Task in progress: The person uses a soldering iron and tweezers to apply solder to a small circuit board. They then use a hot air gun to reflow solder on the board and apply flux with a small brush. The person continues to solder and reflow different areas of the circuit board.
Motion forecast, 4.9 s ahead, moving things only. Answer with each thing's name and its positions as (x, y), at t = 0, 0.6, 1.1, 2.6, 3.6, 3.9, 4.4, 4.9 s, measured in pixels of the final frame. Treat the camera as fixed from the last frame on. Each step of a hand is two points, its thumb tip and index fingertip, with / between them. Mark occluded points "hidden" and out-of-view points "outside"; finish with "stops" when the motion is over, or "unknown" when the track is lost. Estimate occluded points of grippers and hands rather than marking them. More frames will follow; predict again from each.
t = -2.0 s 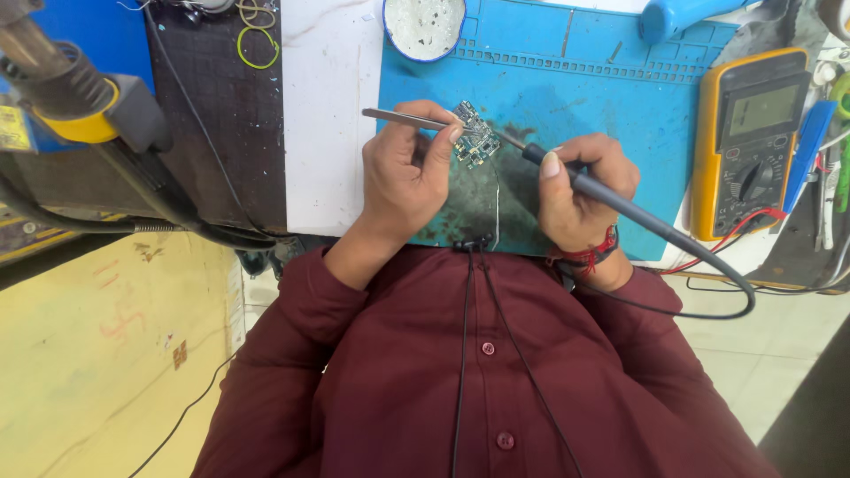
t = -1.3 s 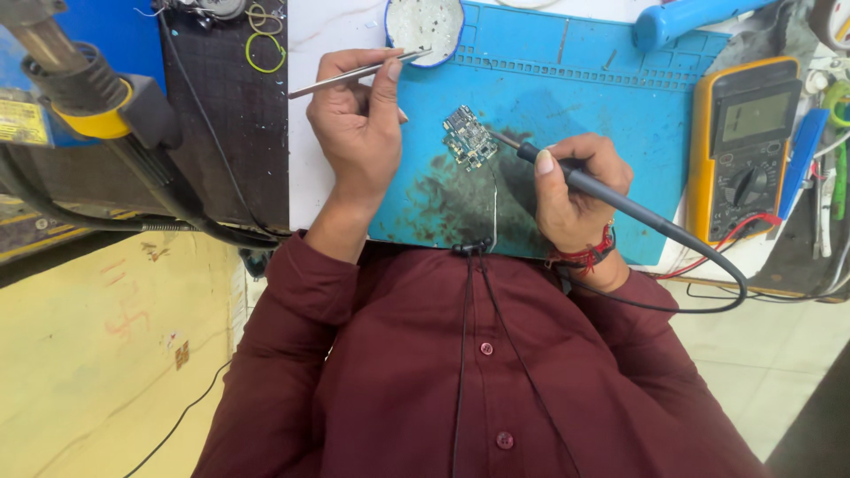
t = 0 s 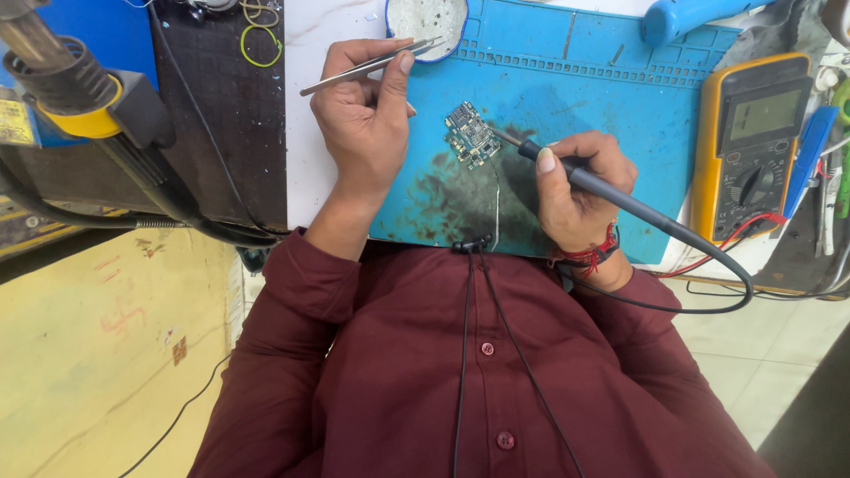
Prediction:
metal tweezers: (372, 65) (367, 68) (424, 143) stops
left hand: (408, 58)/(396, 50) (402, 57)/(389, 53) (457, 138)/(448, 135) stops

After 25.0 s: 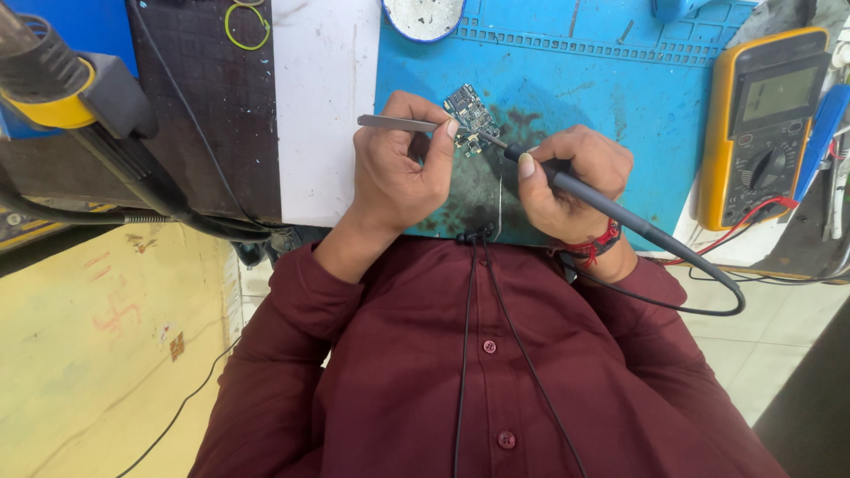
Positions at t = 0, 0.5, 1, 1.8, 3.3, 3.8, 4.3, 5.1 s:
metal tweezers: (413, 125) (411, 126) (410, 125) (416, 127) (417, 125) (415, 126) (403, 106) (386, 96)
grey soldering iron: (582, 191) (583, 190) (578, 192) (584, 188) (586, 187) (582, 187) (569, 166) (557, 150)
left hand: (450, 122)/(439, 126) (449, 120)/(440, 126) (448, 119)/(438, 125) (453, 119)/(444, 122) (456, 119)/(446, 121) (454, 119)/(445, 121) (441, 101)/(432, 94) (426, 92)/(415, 74)
right hand: (526, 153)/(542, 159) (527, 152)/(541, 158) (521, 155)/(538, 160) (532, 151)/(547, 156) (534, 149)/(547, 155) (533, 149)/(545, 155) (533, 126)/(535, 107) (521, 103)/(532, 53)

